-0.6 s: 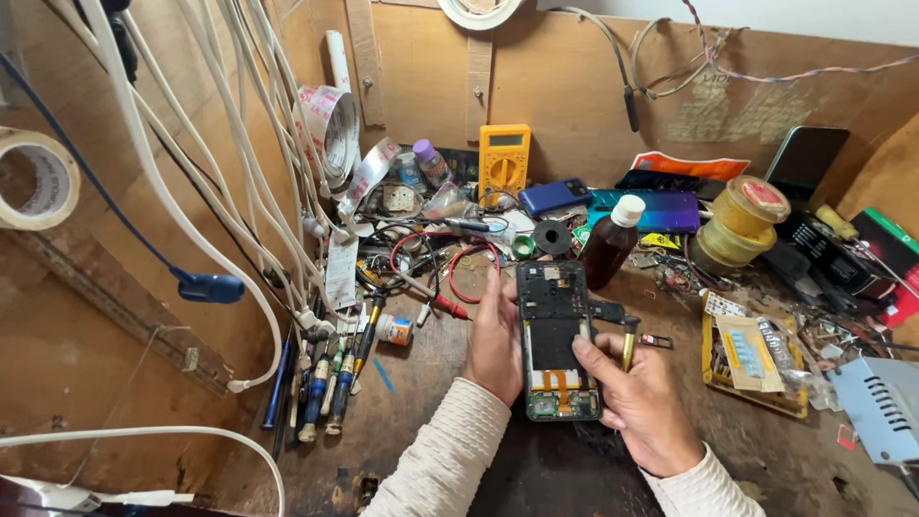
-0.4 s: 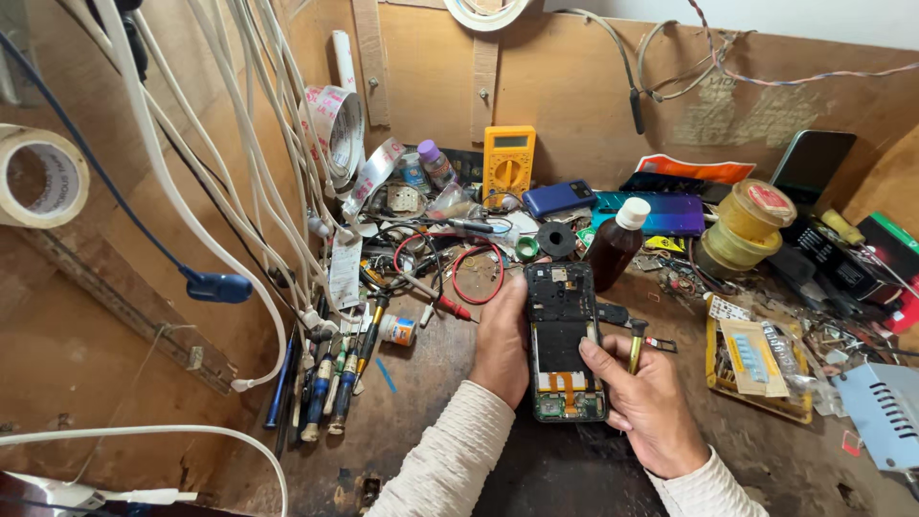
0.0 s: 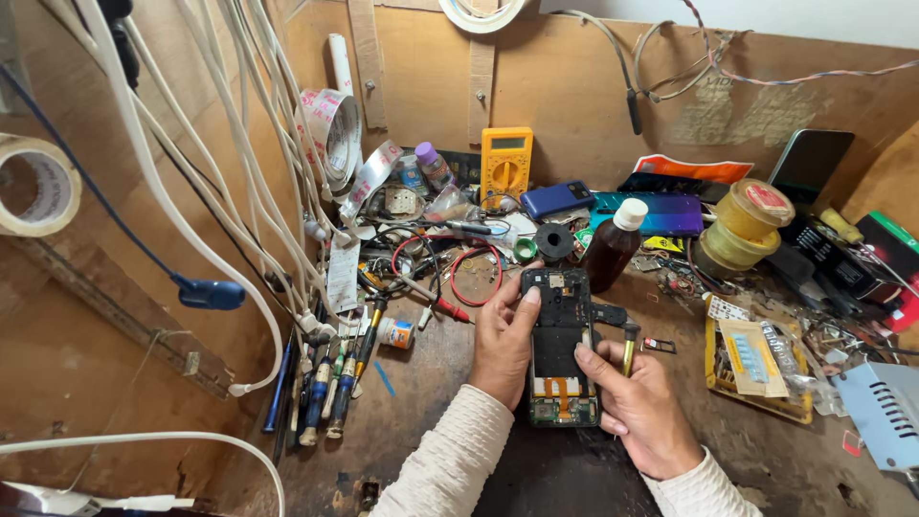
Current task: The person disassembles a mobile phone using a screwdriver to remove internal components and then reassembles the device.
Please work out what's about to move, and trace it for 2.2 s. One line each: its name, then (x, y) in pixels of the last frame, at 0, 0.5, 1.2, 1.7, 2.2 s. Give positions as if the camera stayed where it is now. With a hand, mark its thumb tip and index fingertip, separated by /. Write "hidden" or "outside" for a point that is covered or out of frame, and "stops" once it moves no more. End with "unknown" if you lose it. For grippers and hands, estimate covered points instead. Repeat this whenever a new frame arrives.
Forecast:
yellow precision screwdriver: (627, 356) (613, 356) (633, 354) (651, 319) (601, 289)
left hand: (538, 289)/(549, 264) (511, 286)/(539, 263) (506, 280)/(565, 281) (512, 281)/(569, 281) (514, 290)/(534, 263)
right hand: (587, 349)/(586, 361) (581, 346)/(581, 357) (602, 329)/(597, 357) (642, 299)/(616, 303) (587, 287)/(583, 281)

